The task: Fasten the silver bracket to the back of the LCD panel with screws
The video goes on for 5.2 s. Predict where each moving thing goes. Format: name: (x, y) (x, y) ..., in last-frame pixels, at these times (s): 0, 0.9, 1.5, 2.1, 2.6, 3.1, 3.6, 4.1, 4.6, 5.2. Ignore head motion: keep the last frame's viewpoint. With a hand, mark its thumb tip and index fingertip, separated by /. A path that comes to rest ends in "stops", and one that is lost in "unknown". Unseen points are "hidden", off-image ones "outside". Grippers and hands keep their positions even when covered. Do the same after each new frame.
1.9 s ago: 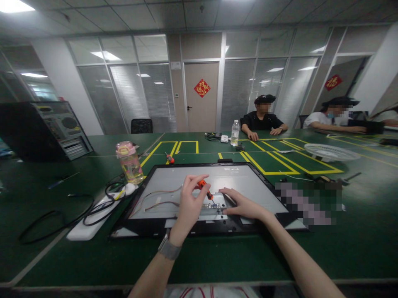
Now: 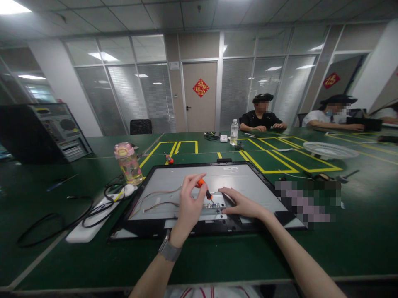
orange and black screwdriver: (208, 194) (206, 194) (207, 194) (207, 195) (209, 193) (192, 190) stops
left hand: (203, 184)/(206, 176) (202, 183)/(202, 176) (201, 183)/(205, 175) (207, 186)/(205, 179) (206, 186)/(207, 173) (193, 178)/(187, 169) (194, 180)/(190, 170) (194, 181)/(196, 176) (191, 178)/(195, 177) (184, 179)/(191, 177)

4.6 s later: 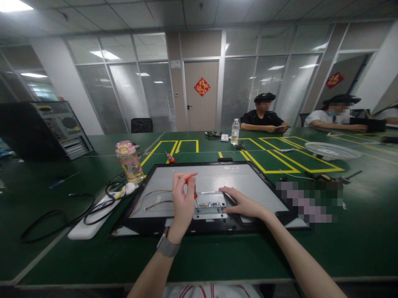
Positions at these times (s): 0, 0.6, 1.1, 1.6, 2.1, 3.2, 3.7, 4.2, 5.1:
left hand: (192, 177)/(196, 175) (185, 178)/(192, 176) (186, 179)/(192, 176) (185, 177)/(191, 170) (183, 178)/(189, 171) (196, 180)/(197, 175) stops

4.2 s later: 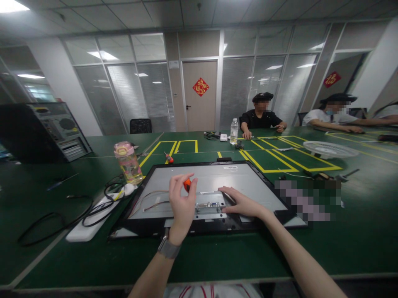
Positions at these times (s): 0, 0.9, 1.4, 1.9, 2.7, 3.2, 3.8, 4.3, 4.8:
orange and black screwdriver: (190, 190) (192, 190) (192, 190) (193, 186) (197, 186) (198, 187) (203, 190) (218, 192) (209, 189)
left hand: (194, 179)/(193, 175) (195, 179)/(196, 175) (193, 180)/(196, 177) (194, 179)/(195, 172) (197, 181)/(199, 170) (193, 178)/(186, 171) (201, 181)/(195, 176) (221, 184)/(222, 182) (204, 173)/(208, 171)

